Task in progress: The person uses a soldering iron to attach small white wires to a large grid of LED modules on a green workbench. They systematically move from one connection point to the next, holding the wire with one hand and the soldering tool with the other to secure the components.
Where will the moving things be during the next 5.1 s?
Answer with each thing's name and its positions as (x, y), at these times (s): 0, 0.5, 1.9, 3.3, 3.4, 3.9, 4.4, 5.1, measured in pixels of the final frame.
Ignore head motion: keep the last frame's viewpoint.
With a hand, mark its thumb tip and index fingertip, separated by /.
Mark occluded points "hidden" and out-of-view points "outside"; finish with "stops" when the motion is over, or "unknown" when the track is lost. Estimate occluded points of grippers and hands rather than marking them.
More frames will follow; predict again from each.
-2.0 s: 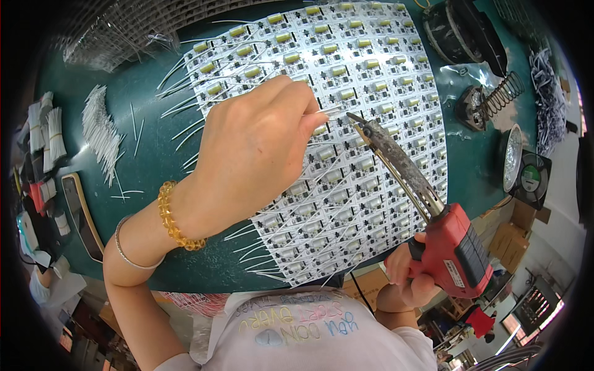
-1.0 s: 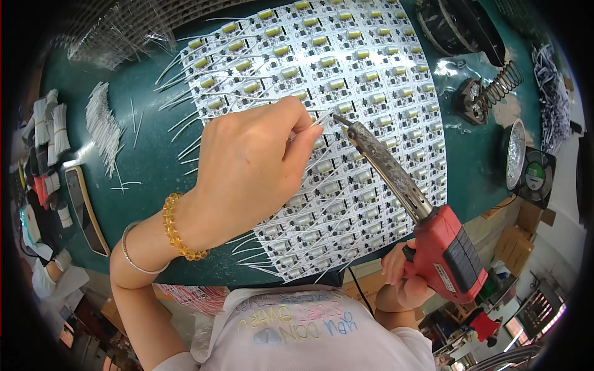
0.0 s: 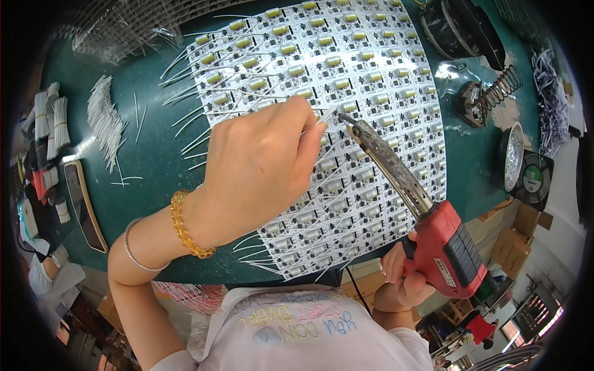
red soldering gun: (435, 223) (436, 221) (455, 191) (443, 179) (442, 178) (455, 185) (466, 202) (445, 190)
small bunch of white wires: (324, 119) (322, 118) (316, 79) (309, 76) (309, 76) (310, 76) (298, 78) (316, 94)
left hand: (316, 127)/(305, 130) (316, 127)/(303, 132) (301, 85)/(293, 82) (305, 84)/(289, 80) (306, 84)/(290, 80) (306, 84)/(290, 80) (287, 85)/(284, 79) (309, 103)/(290, 109)
right hand: (401, 283)/(414, 229) (403, 279)/(412, 231) (437, 266)/(433, 208) unknown

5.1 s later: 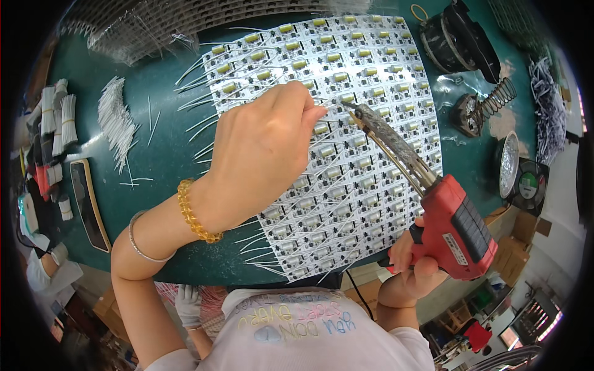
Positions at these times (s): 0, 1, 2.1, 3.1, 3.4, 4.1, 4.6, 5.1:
red soldering gun: (442, 197) (434, 194) (434, 192) (464, 190) (464, 177) (473, 259) (436, 209) (425, 205)
white LED module panel: (329, 146) (329, 146) (329, 146) (329, 146) (331, 146) (325, 173) stops
small bunch of white wires: (324, 106) (323, 109) (324, 107) (284, 95) (327, 76) (309, 110) (311, 122) (312, 120)
left hand: (317, 114)/(300, 119) (314, 115)/(303, 120) (315, 115)/(304, 120) (271, 102)/(267, 99) (316, 79)/(307, 79) (300, 112)/(290, 109) (302, 127)/(289, 124) (303, 124)/(288, 122)
right hand: (423, 267)/(424, 214) (424, 262)/(419, 216) (414, 257)/(423, 209) (449, 260)/(431, 199) (450, 242)/(432, 190) (425, 315)/(456, 249) (424, 281)/(420, 229) (407, 277)/(410, 231)

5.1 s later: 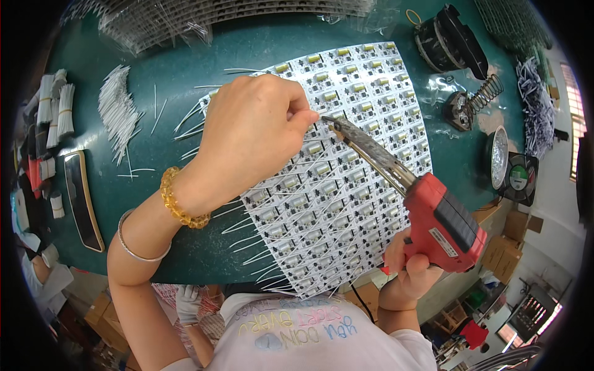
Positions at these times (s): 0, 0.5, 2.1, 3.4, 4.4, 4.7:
red soldering gun: (424, 195) (434, 199) (431, 200) (462, 209) (431, 165) (446, 170)
small bunch of white wires: (316, 113) (319, 111) (316, 128) (315, 128) (305, 98) (302, 87)
left hand: (308, 117)/(293, 115) (308, 115)/(294, 115) (307, 133)/(297, 136) (303, 131)/(297, 134) (296, 96)/(283, 97) (296, 92)/(284, 94)
right hand: (413, 263)/(410, 222) (421, 265)/(417, 215) (416, 269)/(419, 218) (435, 273)/(450, 220) (431, 242)/(423, 198) (440, 247)/(431, 195)

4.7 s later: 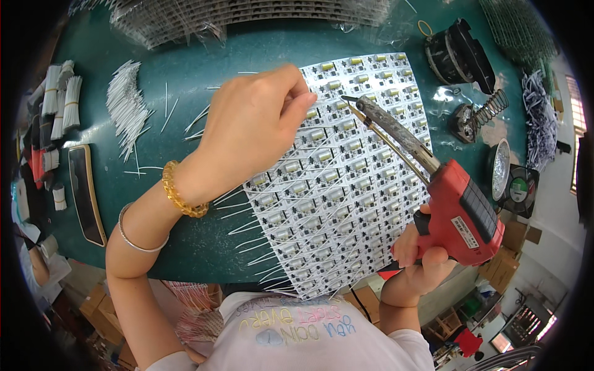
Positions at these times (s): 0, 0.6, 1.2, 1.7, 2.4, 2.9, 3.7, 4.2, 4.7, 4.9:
red soldering gun: (448, 182) (433, 181) (434, 181) (434, 179) (431, 190) (424, 189) (435, 192) (425, 187) (436, 191) (429, 190)
small bunch of white wires: (314, 94) (317, 105) (318, 105) (317, 104) (322, 116) stops
left hand: (308, 99)/(295, 100) (310, 101)/(297, 100) (311, 101)/(294, 102) (310, 100)/(294, 101) (309, 120)/(301, 119) stops
right hand: (439, 256)/(432, 205) (424, 252)/(421, 207) (421, 250)/(424, 206) (425, 248)/(424, 202) (423, 262)/(421, 209) (403, 252)/(416, 215) (425, 251)/(423, 209) (405, 257)/(413, 212) (423, 258)/(422, 209) (418, 257)/(420, 209)

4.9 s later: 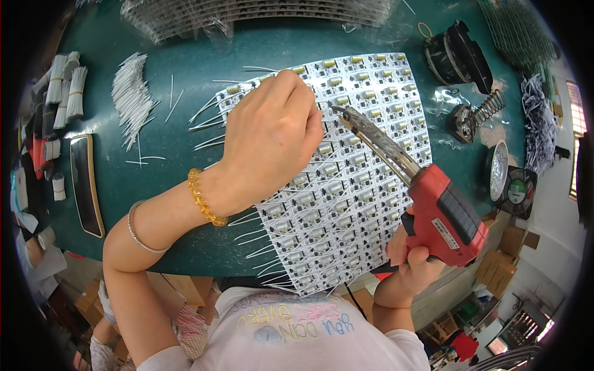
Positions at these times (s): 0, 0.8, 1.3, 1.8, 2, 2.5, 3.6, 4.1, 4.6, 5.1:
red soldering gun: (427, 186) (425, 185) (424, 186) (422, 185) (425, 186) (438, 195) (486, 204) (470, 194) (477, 199) (465, 190)
small bunch of white wires: hidden hidden hidden hidden hidden hidden (142, 113) (148, 93) (138, 115) (278, 69)
left hand: (310, 117)/(303, 113) (312, 115)/(304, 115) (312, 116)/(303, 114) (312, 116)/(305, 114) (313, 114)/(305, 115) (313, 115)/(305, 115) (138, 114)/(134, 116) (134, 93)/(133, 93) (127, 113)/(123, 112) (262, 75)/(254, 78)
right hand: (416, 253)/(418, 206) (416, 249)/(414, 212) (399, 252)/(414, 212) (409, 246)/(416, 208) (411, 247)/(417, 207) (418, 258)/(426, 212) (452, 262)/(465, 248) (441, 253)/(460, 203) (447, 256)/(463, 204) (434, 256)/(454, 202)

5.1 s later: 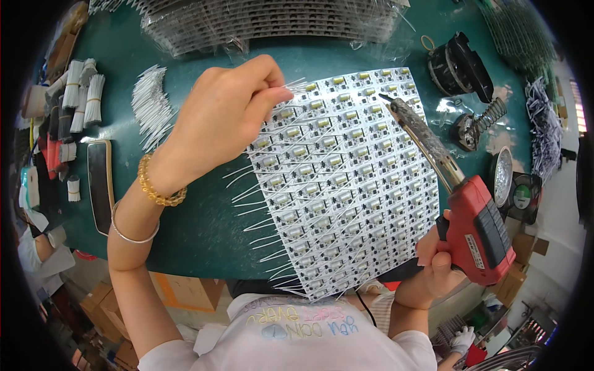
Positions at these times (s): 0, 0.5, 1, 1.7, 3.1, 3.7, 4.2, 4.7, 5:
red soldering gun: (468, 197) (462, 191) (444, 166) (430, 164) (427, 162) (437, 165) (517, 251) (517, 227) (460, 180)
small bunch of white wires: (292, 86) (304, 85) (325, 94) (325, 97) (322, 97) (323, 92) (308, 69) (325, 97) (322, 101)
left hand: (277, 92)/(270, 94) (294, 88)/(285, 90) (314, 94)/(303, 97) (318, 97)/(300, 98) (315, 94)/(302, 96) (315, 95)/(303, 97) (299, 73)/(296, 69) (317, 101)/(306, 101) (317, 107)/(302, 113)
right hand: (438, 260)/(459, 209) (437, 254)/(450, 206) (435, 242)/(437, 193) (427, 230)/(423, 199) (424, 223)/(419, 201) (428, 229)/(428, 194) (488, 264)/(493, 242) (492, 270)/(496, 231) (452, 257)/(444, 199)

